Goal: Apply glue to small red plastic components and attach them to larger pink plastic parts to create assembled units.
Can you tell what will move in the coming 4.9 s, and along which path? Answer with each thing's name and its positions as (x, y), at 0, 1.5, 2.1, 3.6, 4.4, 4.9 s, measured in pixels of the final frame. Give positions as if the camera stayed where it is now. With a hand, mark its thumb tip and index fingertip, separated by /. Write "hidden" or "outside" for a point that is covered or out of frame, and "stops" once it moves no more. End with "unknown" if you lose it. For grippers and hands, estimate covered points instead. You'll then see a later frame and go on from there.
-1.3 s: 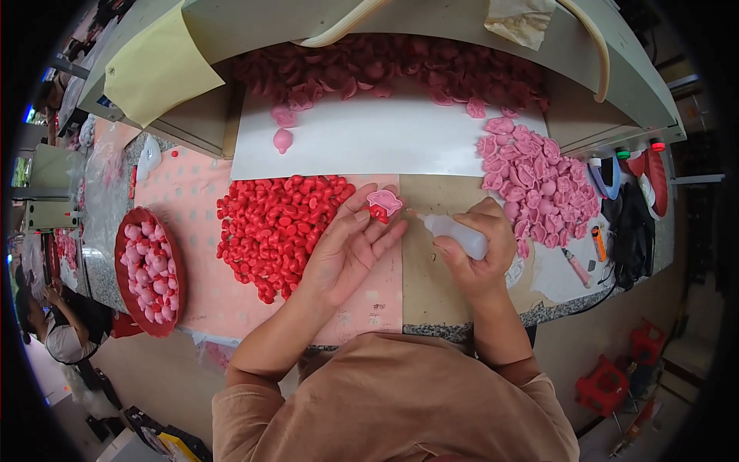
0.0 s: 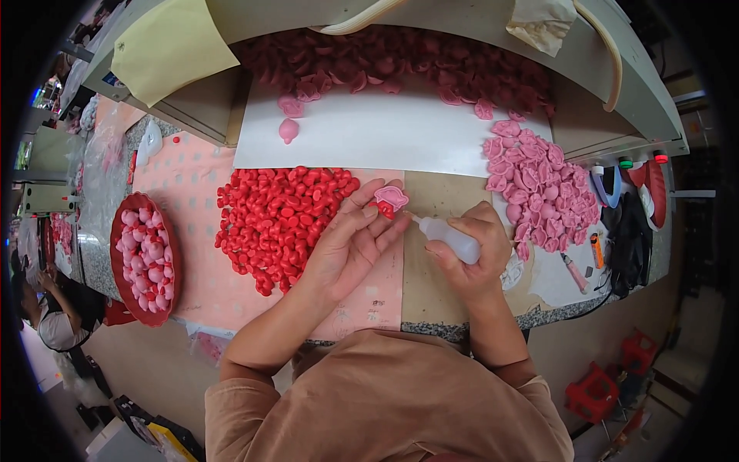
translucent glue bottle: (451, 239) (560, 213) (504, 200) (485, 213) (453, 227) (456, 222)
pink shell with red feet: (389, 201) (395, 207) (390, 211) (398, 207) (405, 215) (410, 220)
pink plastic half shell: hidden hidden hidden (447, 200) (412, 210) (420, 217)
left hand: (373, 210)/(380, 184) (374, 210)/(387, 189) (368, 207)/(388, 193) (375, 205)/(397, 191) unknown
right hand: (415, 246)/(451, 224) (549, 216)/(559, 207) (508, 206)/(505, 187) (446, 221)/(447, 191) (416, 232)/(414, 200) (420, 231)/(416, 201)

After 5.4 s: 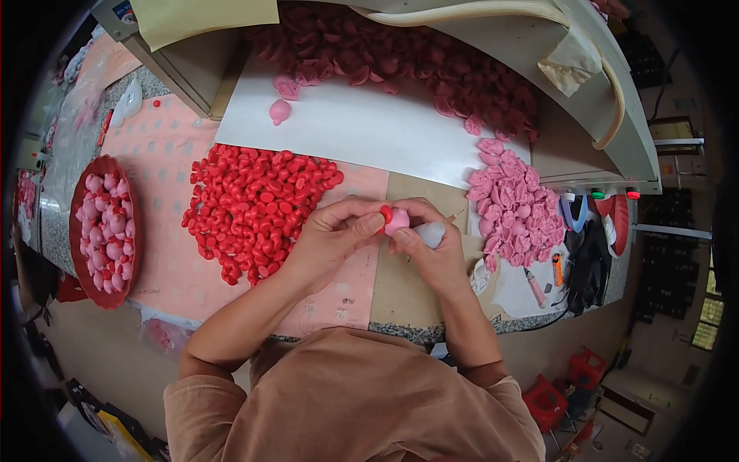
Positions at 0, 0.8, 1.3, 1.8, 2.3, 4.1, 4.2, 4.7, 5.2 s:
translucent glue bottle: (430, 233) (427, 228) (426, 229) (420, 230) (420, 233) (418, 234) (416, 235) (407, 236) (400, 235)
pink shell with red feet: (389, 219) (394, 217) (392, 228) (384, 234) (383, 239) (374, 220) (373, 218) (357, 217) (359, 211)
pink plastic half shell: (400, 219) (405, 217) (402, 223) (393, 229) (392, 233) (380, 220) (379, 219) (364, 218) (365, 213)
left hand: (373, 219)/(385, 208) (388, 241)/(394, 205) (375, 226)/(385, 214) (371, 237)/(373, 224) (371, 243)/(372, 225) (355, 219)/(363, 208) (354, 217)/(361, 204) (332, 209)/(350, 195) (336, 205)/(348, 193)
right hand: (397, 231)/(394, 207) (414, 223)/(390, 203) (409, 228)/(388, 211) (399, 235)/(384, 223) (395, 242)/(383, 225) (382, 239)/(388, 210) (380, 239)/(387, 211) (374, 233)/(364, 213) (368, 231)/(369, 198)

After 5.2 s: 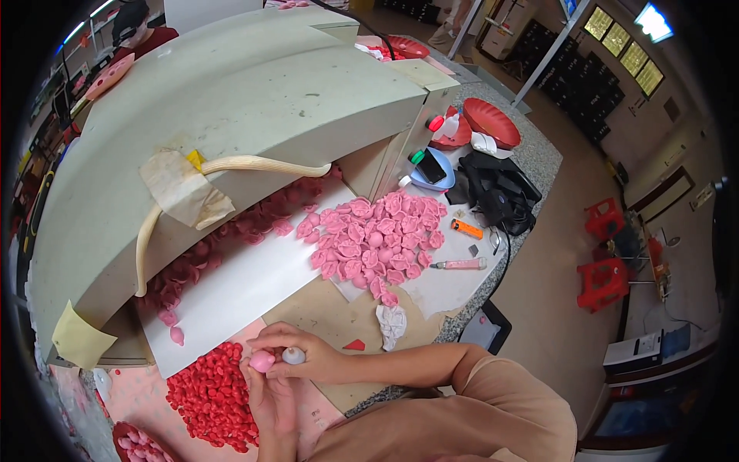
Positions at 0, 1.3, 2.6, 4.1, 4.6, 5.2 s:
translucent glue bottle: (293, 356) (309, 355) (306, 332) (312, 332) (313, 331) (319, 329)
pink shell with red feet: (259, 363) (279, 357) (276, 347) (285, 355) (287, 353) (295, 349)
pink plastic half shell: (263, 360) (282, 353) (278, 339) (286, 348) (287, 345) (294, 343)
left hand: (246, 368)/(247, 356) (268, 364)/(266, 356) (264, 360)/(265, 346) (280, 365)/(276, 353) (282, 365)/(277, 353) (290, 360)/(287, 348)
right hand: (271, 371)/(253, 353) (289, 366)/(272, 345) (287, 338)/(274, 332) (299, 354)/(281, 344) (300, 353)/(282, 342) (303, 348)/(287, 338)

